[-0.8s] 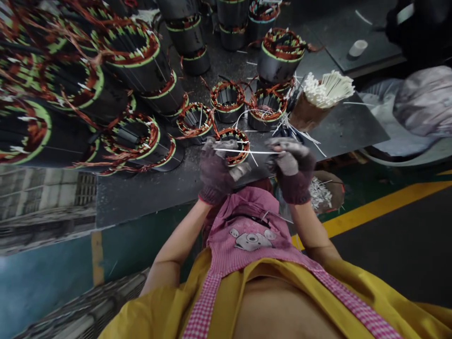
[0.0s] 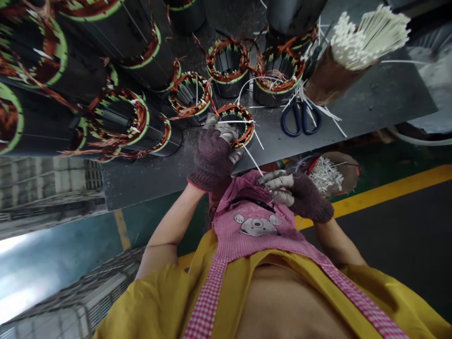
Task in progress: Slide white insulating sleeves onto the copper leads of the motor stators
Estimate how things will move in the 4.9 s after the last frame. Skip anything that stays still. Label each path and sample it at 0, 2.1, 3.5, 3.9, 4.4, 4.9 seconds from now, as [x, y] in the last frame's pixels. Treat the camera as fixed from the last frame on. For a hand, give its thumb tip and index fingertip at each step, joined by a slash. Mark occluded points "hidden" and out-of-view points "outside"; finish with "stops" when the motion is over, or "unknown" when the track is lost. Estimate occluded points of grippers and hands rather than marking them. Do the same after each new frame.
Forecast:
white insulating sleeve: [237, 121] hidden [234, 121] [234, 124] [231, 123] [227, 121]
white insulating sleeve: [254, 161] hidden [259, 134] [233, 162] [245, 122] [238, 124]
right hand: [269, 196]/[262, 194] [249, 152]/[249, 152] [267, 129]/[262, 129] [244, 150]/[245, 157] [241, 120]/[234, 108] [296, 124]/[310, 120]

